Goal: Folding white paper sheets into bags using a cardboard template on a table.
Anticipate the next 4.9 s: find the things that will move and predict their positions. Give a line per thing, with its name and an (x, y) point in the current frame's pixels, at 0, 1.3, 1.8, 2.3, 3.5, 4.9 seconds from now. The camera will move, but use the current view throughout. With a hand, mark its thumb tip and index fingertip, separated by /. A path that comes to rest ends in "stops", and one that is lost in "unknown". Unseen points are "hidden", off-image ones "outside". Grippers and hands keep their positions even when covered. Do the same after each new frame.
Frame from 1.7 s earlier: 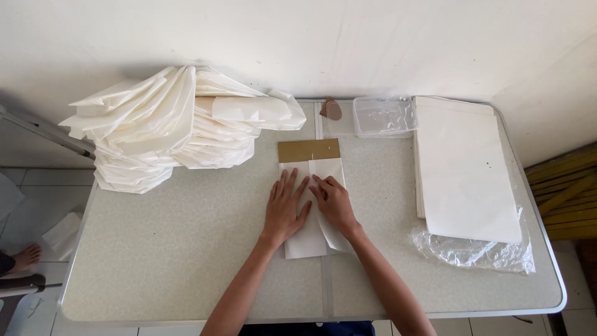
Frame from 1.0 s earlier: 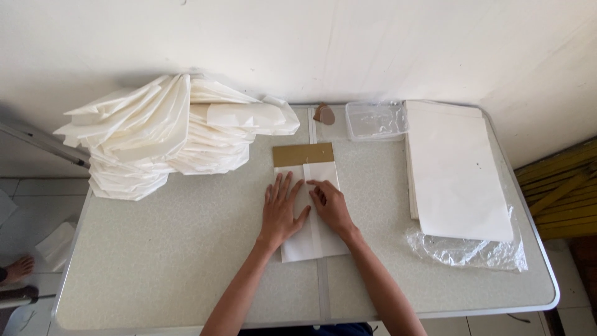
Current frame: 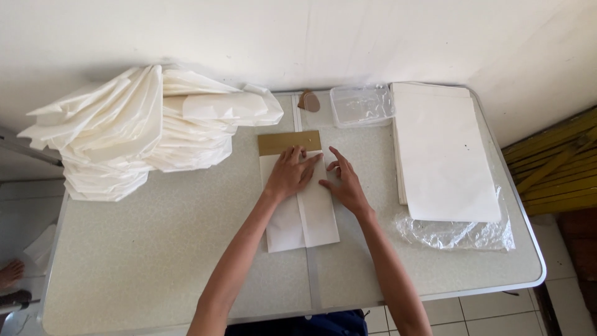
white paper sheet folded into a bag: (299, 203) (296, 197) (295, 196) (293, 196) (291, 194) (289, 190)
left hand: (313, 169)/(318, 159) (285, 175)/(284, 155) (279, 175)/(284, 164) (299, 247)/(297, 206) (295, 248)/(289, 201) (289, 193)/(284, 192)
right hand: (321, 179)/(331, 150) (289, 181)/(284, 161) (287, 184)/(285, 158) (304, 214)/(301, 198) (312, 221)/(302, 205) (310, 198)/(308, 190)

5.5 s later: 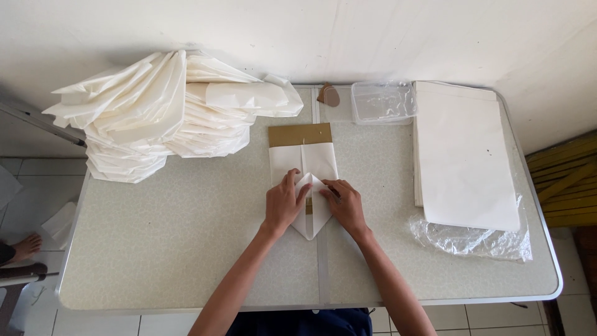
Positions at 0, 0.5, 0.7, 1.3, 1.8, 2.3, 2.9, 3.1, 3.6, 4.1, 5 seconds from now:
brown cardboard template: (299, 134) (302, 134) (303, 134) (299, 132) (299, 133) (309, 132) (309, 130) stops
left hand: (310, 181)/(299, 174) (295, 193)/(295, 169) (296, 193)/(297, 174) (299, 192)/(304, 183) (297, 192)/(308, 171) (294, 199)/(318, 176) (292, 188)/(300, 159) (296, 186)/(301, 178) (309, 219)/(303, 176) (307, 233)/(303, 175) (310, 236)/(301, 218)
right hand: (322, 188)/(322, 181) (320, 192)/(322, 181) (321, 190)/(326, 180) (321, 189)/(320, 186) (318, 191)/(308, 173) (318, 197)/(329, 157) (323, 192)/(320, 179) (324, 188)/(319, 176) (320, 190)/(318, 185) (314, 222)/(316, 186) (323, 211)/(324, 191)

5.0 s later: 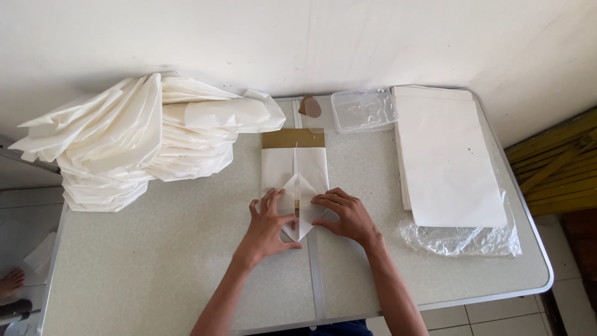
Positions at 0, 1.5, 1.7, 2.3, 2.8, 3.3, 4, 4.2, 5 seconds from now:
white paper sheet folded into a bag: (296, 188) (296, 181) (295, 181) (296, 179) (295, 179) (296, 178) (294, 174) (295, 173) (300, 176)
left hand: (301, 249)/(291, 231) (295, 227)/(292, 222) (294, 226)/(289, 220) (294, 211)/(293, 215) (295, 206)/(293, 206) (294, 206)/(293, 194) (295, 199)/(291, 174) (293, 192)/(290, 171) (304, 180)/(303, 178)
right hand: (313, 223)/(312, 202) (312, 221)/(311, 218) (312, 219)/(310, 216) (305, 210)/(306, 206) (303, 205)/(309, 204) (305, 204)/(310, 204) (307, 208)/(297, 204) stops

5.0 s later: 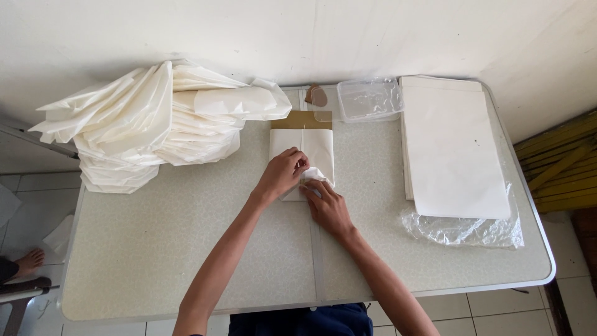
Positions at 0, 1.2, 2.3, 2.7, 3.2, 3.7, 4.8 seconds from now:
left hand: (306, 168)/(306, 166) (308, 159)/(308, 153) (301, 185)/(306, 183) (305, 189)/(306, 188) (290, 181)/(292, 177) (292, 184)/(292, 180) (293, 180)/(293, 172)
right hand: (310, 195)/(303, 191) (310, 194)/(296, 182) (306, 190)/(323, 165) (308, 193)/(311, 174) (318, 186)/(317, 173) (315, 186)/(314, 181) (319, 178)/(315, 175)

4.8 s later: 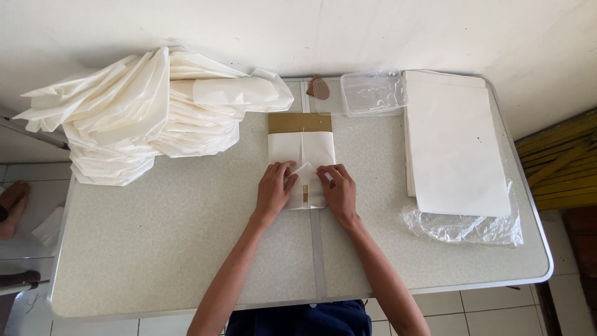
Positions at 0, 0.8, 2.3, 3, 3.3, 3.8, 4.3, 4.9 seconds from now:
left hand: (295, 174)/(295, 166) (305, 189)/(309, 184) (310, 195)/(306, 193) (309, 190)/(301, 167) (309, 192)/(300, 182) (302, 201)/(303, 198) (296, 209)/(297, 211) (297, 206)/(293, 196)
right hand: (322, 173)/(318, 170) (318, 189)/(317, 187) (313, 193)/(314, 185) (313, 193)/(313, 187) (310, 192)/(317, 178) (320, 199)/(320, 198) (318, 207)/(321, 199) (319, 207)/(320, 203)

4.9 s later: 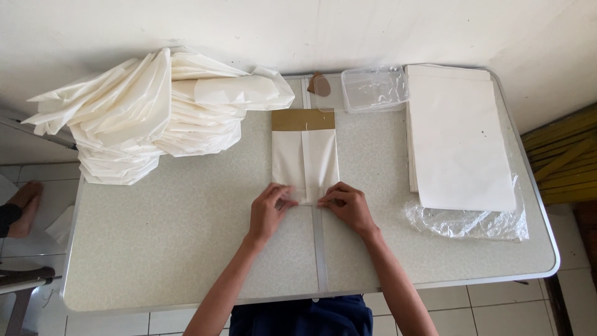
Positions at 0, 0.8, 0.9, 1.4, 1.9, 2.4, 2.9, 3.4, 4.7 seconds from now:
white paper sheet folded into a bag: (305, 166) (305, 169) (301, 169) (305, 183) (319, 151) (309, 136) (309, 142) (312, 143) (306, 163)
brown cardboard template: (303, 119) (302, 118) (296, 120) (288, 133) (315, 86) (308, 76) (303, 80) (303, 86) (255, 155)
left hand: (298, 203)/(294, 193) (297, 208)/(270, 179) (296, 207)/(266, 181) (303, 226)/(266, 193) (299, 186)/(294, 177) (277, 166)/(284, 164) (298, 181)/(294, 172) (304, 182)/(300, 170) (248, 173)/(247, 171)
right hand: (320, 203)/(320, 200) (329, 191)/(337, 176) (329, 189)/(335, 174) (342, 196)/(347, 183) (352, 180)/(355, 166) (336, 163)/(335, 155) (343, 169)/(343, 158) (334, 172)/(341, 155) (347, 163)/(337, 173)

